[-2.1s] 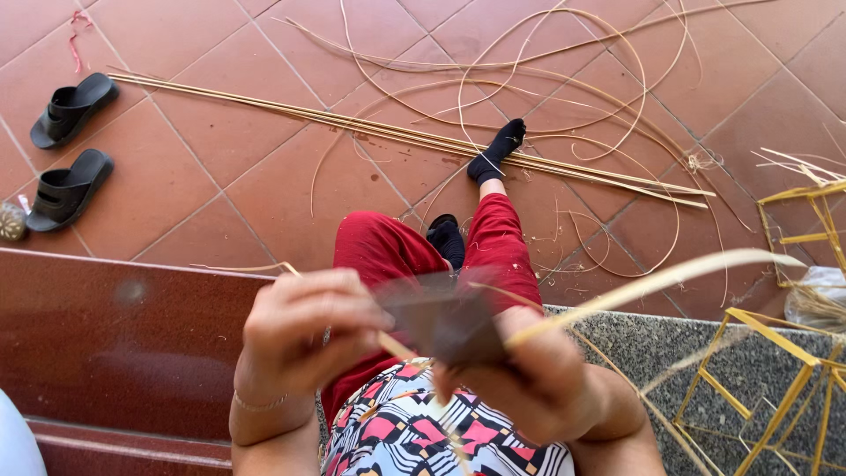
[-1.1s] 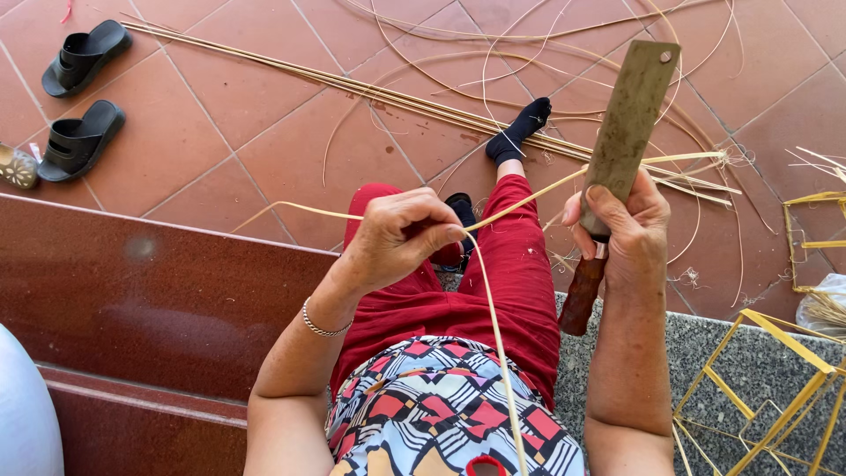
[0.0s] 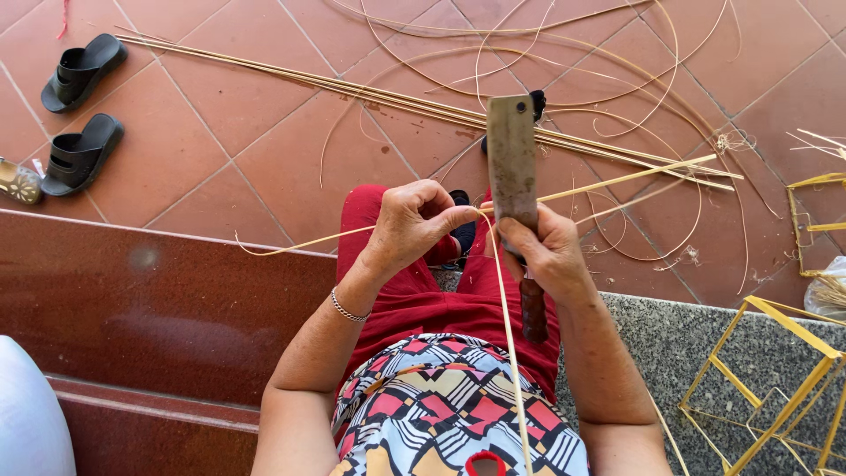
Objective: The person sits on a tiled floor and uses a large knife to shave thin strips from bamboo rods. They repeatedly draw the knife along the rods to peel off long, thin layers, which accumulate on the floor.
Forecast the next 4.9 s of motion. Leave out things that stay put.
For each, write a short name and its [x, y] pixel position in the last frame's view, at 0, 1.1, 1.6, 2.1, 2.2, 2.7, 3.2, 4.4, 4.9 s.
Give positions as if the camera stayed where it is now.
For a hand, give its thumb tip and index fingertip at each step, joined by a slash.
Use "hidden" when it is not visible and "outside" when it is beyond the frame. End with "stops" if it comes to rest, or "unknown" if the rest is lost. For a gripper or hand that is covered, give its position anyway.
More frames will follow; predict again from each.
large knife with wooden handle: [516, 205] [529, 193] [537, 187] [542, 196] [542, 195] [549, 201] [512, 206] hidden [607, 234]
thin bamboo strip: [486, 212] [475, 202] [466, 203] [461, 205] [460, 205] [456, 196] [474, 186] [459, 436] [493, 318]
left hand: [474, 215]/[452, 216] [462, 209]/[460, 204] [450, 210]/[448, 208] [447, 213]/[448, 208] [448, 213]/[449, 209] [433, 200]/[435, 198] [457, 194]/[459, 193] [388, 454]/[386, 416] [452, 301]/[444, 286]
right hand: [505, 222]/[487, 211] [515, 193]/[507, 192] [524, 186]/[516, 186] [529, 190]/[524, 189] [528, 188]/[524, 188] [539, 185]/[527, 175] [505, 195]/[486, 185] [468, 468]/[433, 444] [572, 286]/[547, 265]

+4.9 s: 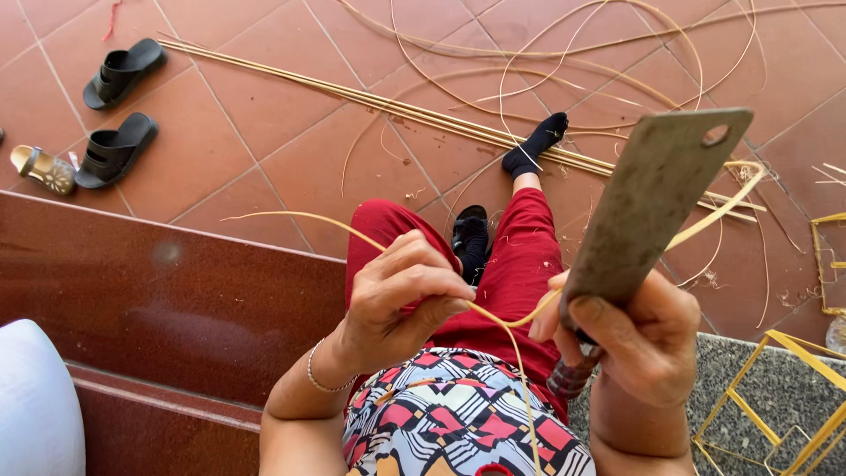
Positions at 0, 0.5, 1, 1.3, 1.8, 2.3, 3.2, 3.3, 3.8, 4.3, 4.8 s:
large knife with wooden handle: [621, 251] [612, 210] [611, 189] [582, 229] [571, 243] [575, 207] [594, 208] [586, 213] [529, 219] [549, 221] [559, 229]
thin bamboo strip: [509, 324] [513, 288] [494, 262] [499, 259] [529, 255] [505, 240] [495, 223] [498, 222] [509, 225] [510, 222] [519, 234]
left hand: [471, 306]/[464, 290] [483, 286]/[474, 270] [486, 271]/[481, 264] [487, 264]/[478, 256] [480, 241]/[473, 237] [493, 244]/[492, 240] [482, 225]/[482, 222] [483, 225]/[482, 221] [492, 226]/[485, 225] [497, 227]/[497, 222] [496, 235]/[498, 233]
right hand: [586, 299]/[563, 278] [591, 237]/[577, 225] [591, 206]/[581, 197] [566, 268]/[538, 238] [548, 262]/[537, 250] [558, 224]/[547, 218] [584, 214]/[568, 198] [571, 227]/[551, 212] [517, 232]/[507, 223] [536, 220]/[528, 221] [547, 225]/[538, 223]

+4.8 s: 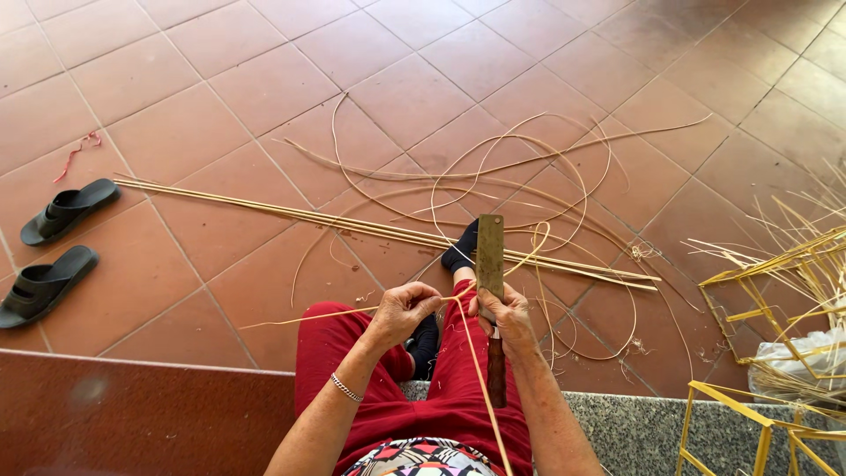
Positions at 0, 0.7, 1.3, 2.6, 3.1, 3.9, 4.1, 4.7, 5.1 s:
large knife with wooden handle: [490, 288] [494, 301] [491, 303] [464, 303] [479, 308] [509, 319] [498, 305] [501, 284] [498, 275]
thin bamboo strip: [459, 297] [452, 307] [446, 305] [442, 319] outside [447, 406] [442, 391] [455, 362] [437, 344]
left hand: [440, 301]/[441, 299] [444, 312]/[445, 311] [434, 308]/[435, 307] [435, 323]/[430, 318] outside/[402, 454] [413, 380]/[412, 360] [426, 379]/[425, 363] [420, 345]/[415, 339] [430, 345]/[425, 339]
right hand: [480, 286]/[473, 286] [484, 294]/[481, 298] [481, 295]/[480, 296] [456, 330]/[443, 321] [438, 446]/[419, 430] [496, 378]/[471, 365] [490, 347]/[470, 333] [490, 307]/[478, 296] [491, 288]/[484, 279]

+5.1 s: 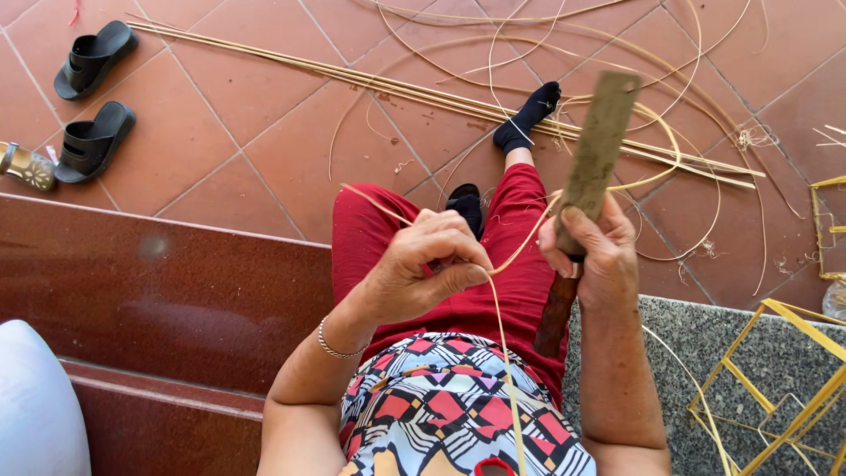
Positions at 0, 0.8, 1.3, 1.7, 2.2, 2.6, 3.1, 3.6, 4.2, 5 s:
large knife with wooden handle: [584, 192] [540, 231] [534, 209] [515, 215] [515, 206] [508, 191] [492, 196] [495, 192] [525, 190] [464, 225]
thin bamboo strip: [493, 272] [499, 256] [478, 244] [461, 244] [450, 234] [443, 229] [450, 236] [444, 234] [410, 225] [441, 245]
left hand: [486, 278]/[480, 270] [468, 254]/[466, 243] [465, 249]/[464, 244] [448, 242]/[446, 250] [430, 240]/[435, 243] [425, 241]/[427, 251] [437, 238]/[437, 255] [428, 240]/[428, 258] [403, 235]/[412, 239] [427, 251]/[426, 249]
right hand: [571, 209]/[563, 195] [529, 260]/[507, 247] [527, 230]/[510, 223] [508, 216]/[491, 211] [508, 207]/[493, 196] [497, 190]/[491, 190] [484, 193]/[480, 191] [482, 186]/[478, 183] [522, 191]/[483, 173] [459, 231]/[439, 227]

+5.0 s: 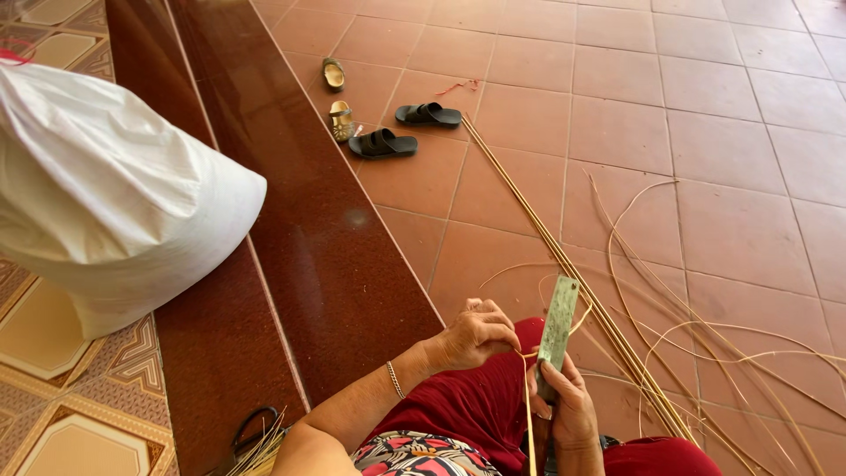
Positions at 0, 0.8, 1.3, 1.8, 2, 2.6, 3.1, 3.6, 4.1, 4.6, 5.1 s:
large knife with wooden handle: [551, 360] [582, 344] [563, 350] [534, 339] [524, 354] [519, 367] [545, 363] [592, 292] [588, 237] [679, 266] [643, 304]
thin bamboo strip: [525, 356] [531, 315] [507, 329] [494, 323] [512, 223] [483, 273] [466, 200] [523, 208] [559, 233] [631, 264] [586, 294]
left hand: [512, 350]/[515, 348] [517, 315]/[523, 311] [486, 313]/[500, 312] [493, 322]/[491, 331] [453, 257]/[452, 268] [317, 239]/[315, 249] [381, 203]/[380, 218] [387, 248]/[389, 252] [338, 246]/[348, 239] [518, 296]/[527, 268] [558, 320]/[567, 316]
right hand: [545, 360]/[534, 345] [576, 331]/[577, 326] [562, 338]/[559, 326] [535, 328]/[526, 312] [529, 340]/[514, 322] [522, 355]/[506, 349] [566, 353]/[536, 334] [567, 293]/[571, 280] [570, 228]/[561, 241] [681, 236]/[649, 255] [613, 299]/[605, 292]

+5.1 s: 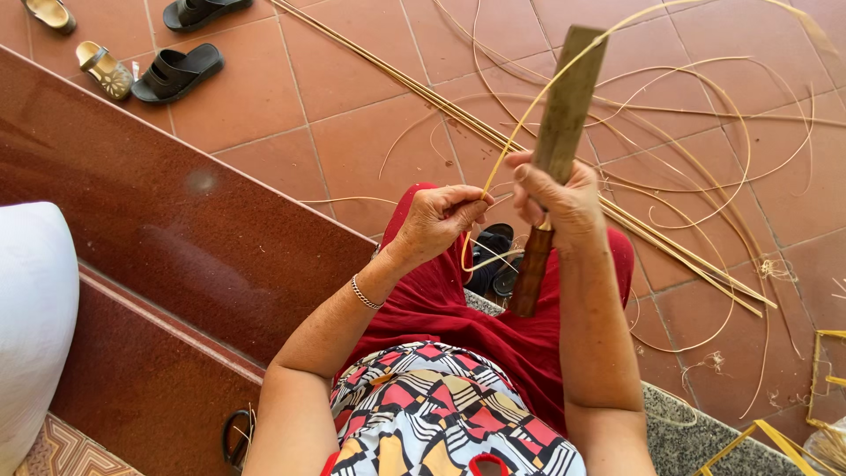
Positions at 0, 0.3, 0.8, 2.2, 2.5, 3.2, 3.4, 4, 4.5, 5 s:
large knife with wooden handle: [554, 152] [532, 171] [553, 175] [572, 232] [535, 218] [520, 228] [515, 245] [528, 247] [582, 247] [599, 250]
thin bamboo strip: [497, 169] [495, 174] [483, 169] [447, 133] [465, 162] [556, 207] [556, 226] [504, 252] [527, 248] [525, 239]
left hand: [483, 209]/[490, 199] [485, 210]/[491, 199] [482, 196]/[490, 192] [318, 132]/[333, 130] [346, 159]/[361, 155] [456, 220]/[460, 194] [499, 238]/[505, 227] [438, 270]/[442, 264] [360, 268]/[366, 260] [307, 231]/[310, 225]
right hand: [522, 165]/[513, 158] [499, 191]/[494, 187] [518, 192]/[513, 194] [617, 224]/[546, 218] [549, 207]/[506, 191] [536, 237]/[528, 212] [520, 248]/[518, 228] [538, 259]/[540, 243] [591, 258]/[595, 243] [608, 257]/[614, 248]

